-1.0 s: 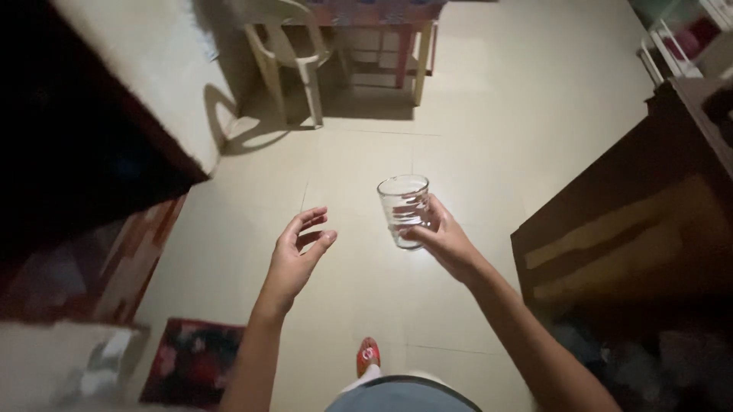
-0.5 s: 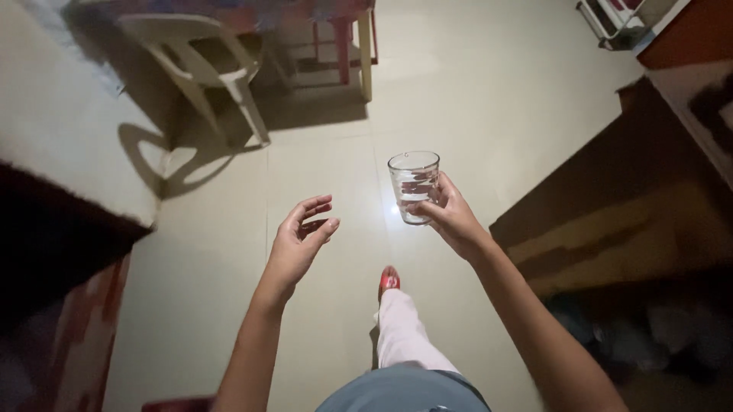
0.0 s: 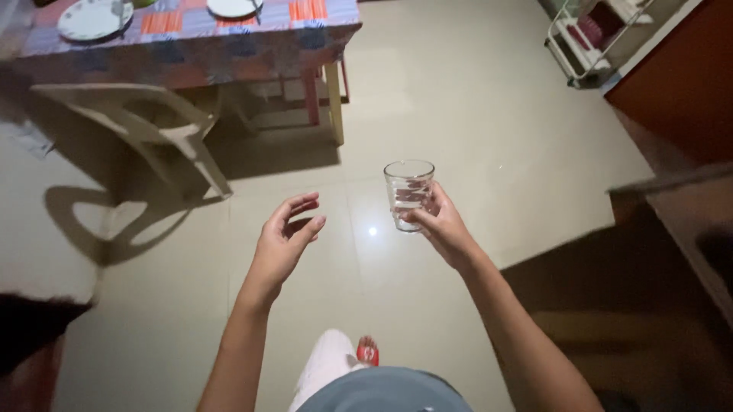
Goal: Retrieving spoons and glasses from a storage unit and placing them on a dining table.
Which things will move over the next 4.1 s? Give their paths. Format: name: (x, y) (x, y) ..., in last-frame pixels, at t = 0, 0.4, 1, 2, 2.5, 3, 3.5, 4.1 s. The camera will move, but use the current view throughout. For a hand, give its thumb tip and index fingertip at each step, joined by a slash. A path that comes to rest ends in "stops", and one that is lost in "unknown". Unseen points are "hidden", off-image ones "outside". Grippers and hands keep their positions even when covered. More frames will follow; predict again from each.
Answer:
clear ribbed drinking glass: (410, 195) (397, 118) (361, 27) outside outside outside outside outside
left hand: (321, 217)/(317, 195) (320, 123)/(316, 112) (295, 22)/(294, 18) outside outside outside outside outside
right hand: (409, 215)/(409, 183) (393, 133)/(395, 111) (356, 36)/(360, 22) outside outside outside outside outside

